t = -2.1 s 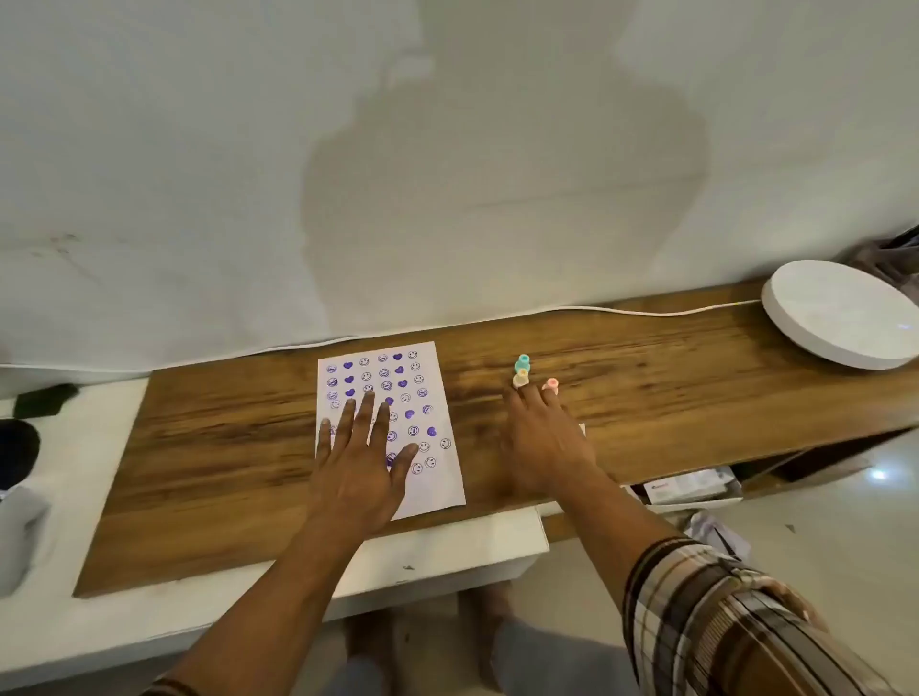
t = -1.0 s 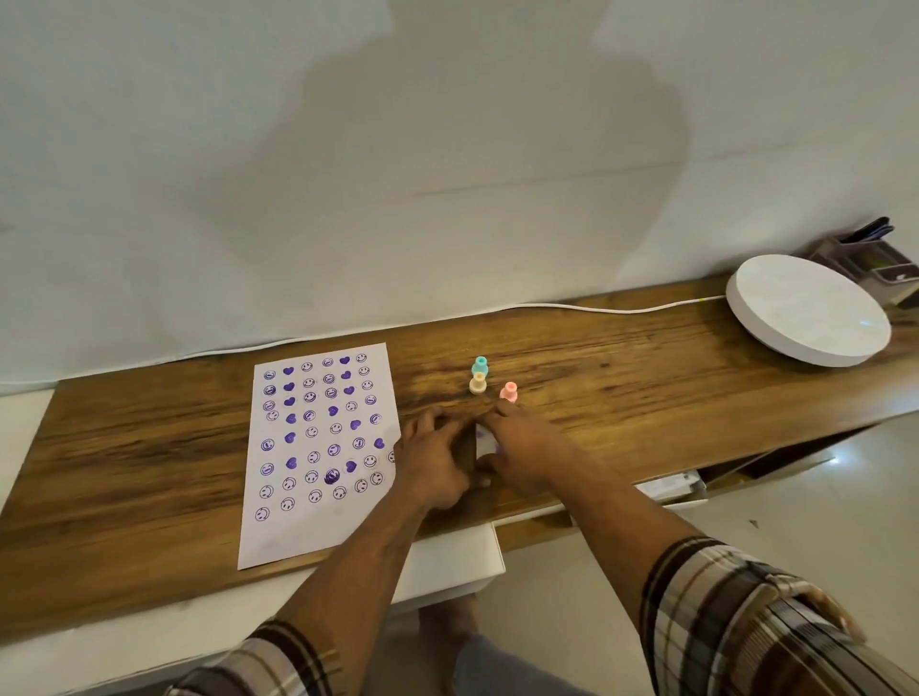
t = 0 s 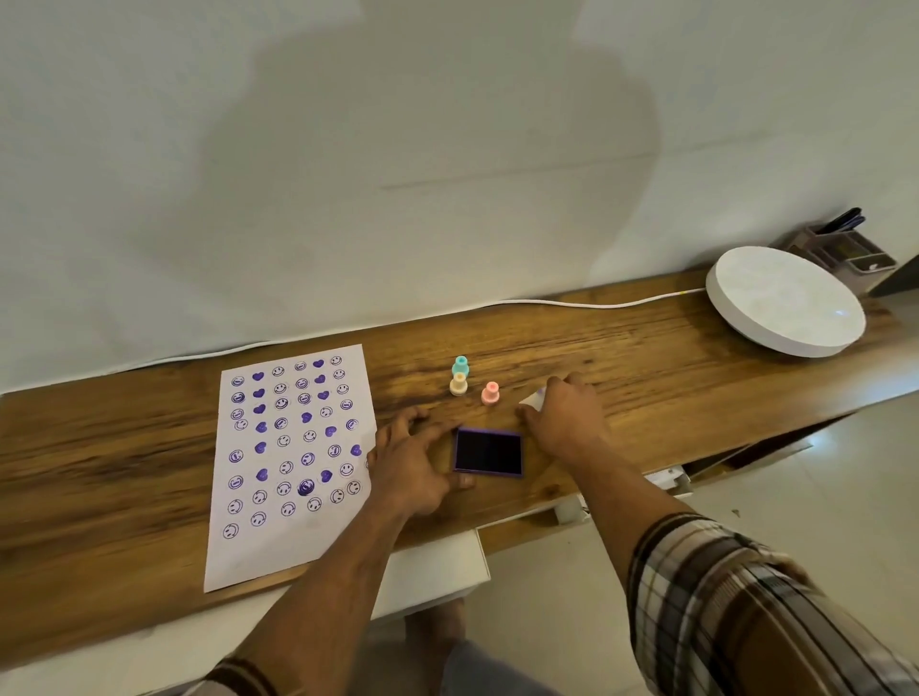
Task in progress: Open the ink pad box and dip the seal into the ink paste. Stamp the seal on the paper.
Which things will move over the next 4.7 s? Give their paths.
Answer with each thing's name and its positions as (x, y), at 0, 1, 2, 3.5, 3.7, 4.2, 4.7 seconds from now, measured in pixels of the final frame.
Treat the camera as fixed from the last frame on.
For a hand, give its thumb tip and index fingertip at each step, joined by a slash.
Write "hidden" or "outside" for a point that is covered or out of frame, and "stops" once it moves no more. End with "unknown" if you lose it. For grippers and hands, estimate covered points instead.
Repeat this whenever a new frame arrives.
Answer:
white ink-stained ink pad lid: (543, 399) (555, 417) stops
small pink stamp: (491, 390) (485, 405) (495, 442) (377, 465) (374, 467) (373, 475) (370, 480)
small pink stamp cap: (490, 399) (470, 406) (432, 449) (226, 438) (204, 452) (207, 454) (212, 455)
left hand: (474, 476)/(453, 418) (478, 426)/(465, 388) (435, 457)/(427, 442) (222, 448)/(223, 437) (210, 457)/(205, 452) stops
right hand: (522, 404)/(551, 390) (483, 405)/(485, 397) (496, 445)/(488, 425) (371, 467)/(373, 455) (373, 471)/(369, 453) (371, 477)/(369, 456) (379, 483)/(367, 464)

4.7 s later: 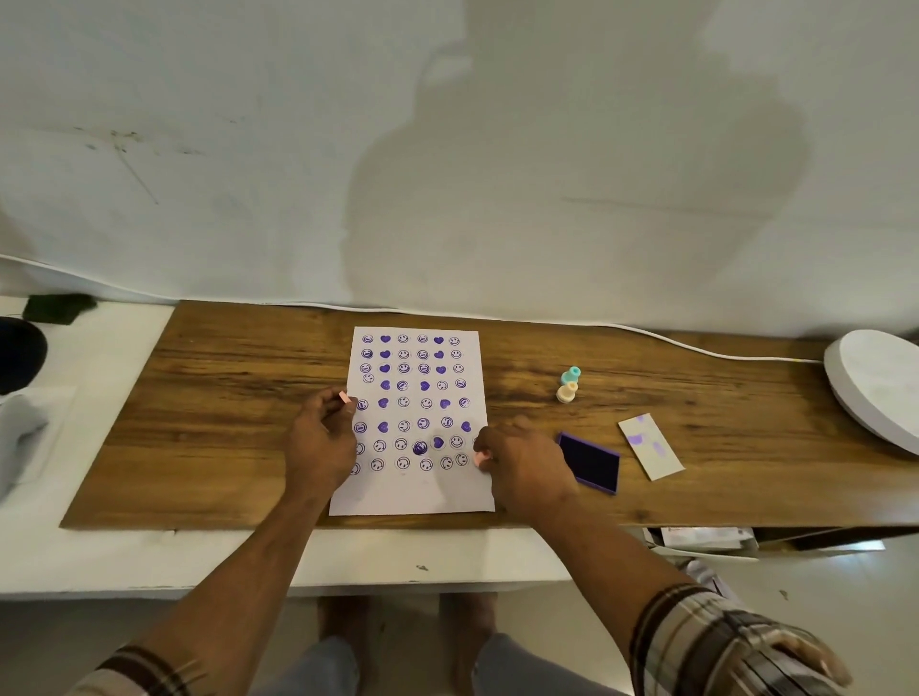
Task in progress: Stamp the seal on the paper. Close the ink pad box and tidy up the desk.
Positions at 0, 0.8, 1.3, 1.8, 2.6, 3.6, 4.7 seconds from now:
small pink stamp: (481, 458) (488, 430) (501, 434) (507, 446) (503, 448) (594, 405) (596, 404)
small pink stamp cap: (345, 397) (356, 399) (459, 433) (478, 444) (483, 445) (588, 410) (592, 411)
left hand: (349, 404)/(345, 395) (358, 406)/(361, 399) (464, 448)/(459, 423) (482, 458)/(471, 423) (482, 460)/(475, 431) (561, 465)/(539, 404) (569, 480)/(560, 424)
right hand: (488, 463)/(480, 443) (482, 435)/(490, 424) (500, 441)/(508, 424) (508, 454)/(515, 432) (504, 456)/(511, 435) (598, 401)/(599, 389) (622, 462)/(643, 408)

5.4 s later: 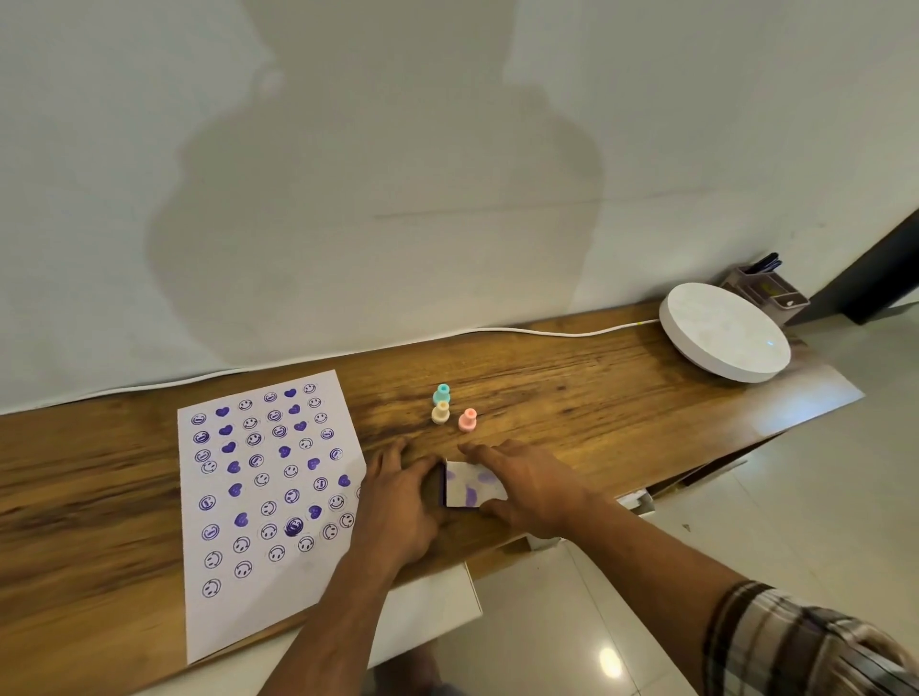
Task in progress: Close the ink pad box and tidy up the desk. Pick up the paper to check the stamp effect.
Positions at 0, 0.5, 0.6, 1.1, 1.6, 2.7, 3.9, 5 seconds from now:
white paper sheet with purple stamps: (270, 501) (270, 501) (270, 501) (270, 501) (287, 493) (276, 491) hidden hidden
left hand: (455, 500)/(434, 449) (449, 499)/(434, 448) (448, 498)/(434, 448) (454, 512)/(422, 448) (300, 465)/(251, 428) (186, 451)/(207, 448) unknown
right hand: (478, 508)/(462, 444) (475, 505)/(454, 442) (472, 505)/(454, 443) (468, 508)/(449, 450) (339, 463)/(359, 434) (379, 448)/(366, 441) unknown

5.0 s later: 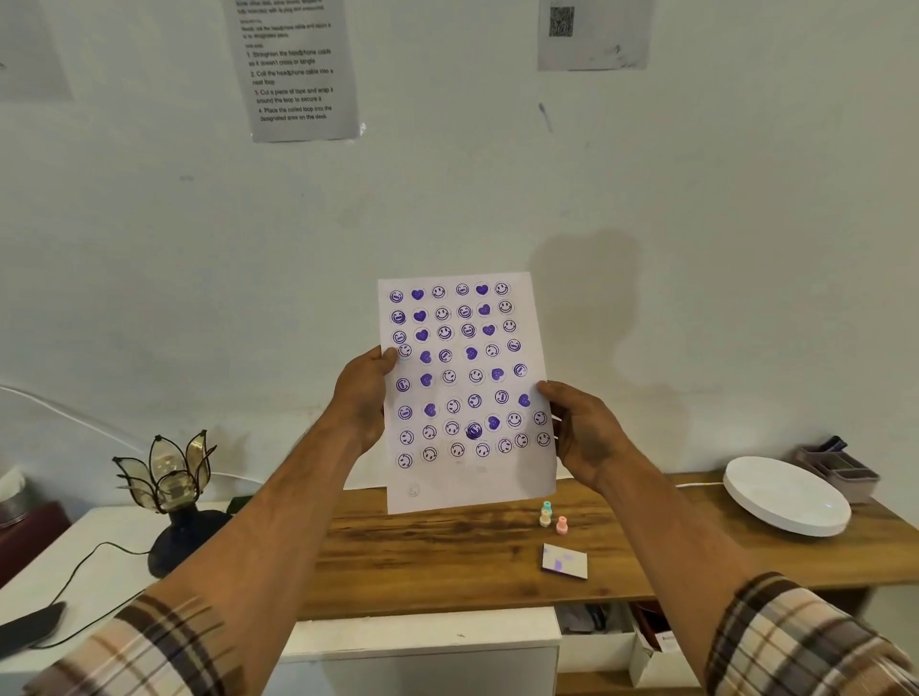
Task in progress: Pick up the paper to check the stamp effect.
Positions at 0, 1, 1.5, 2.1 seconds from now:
white paper sheet with purple stamps: (464, 387) (461, 454) (459, 511) (458, 550)
left hand: (392, 355)/(411, 346) (413, 435)/(414, 428) (409, 502)/(414, 499) (413, 535)/(412, 534)
right hand: (541, 386)/(527, 390) (513, 458)/(518, 458) (503, 513)/(505, 510) (497, 537)/(499, 543)

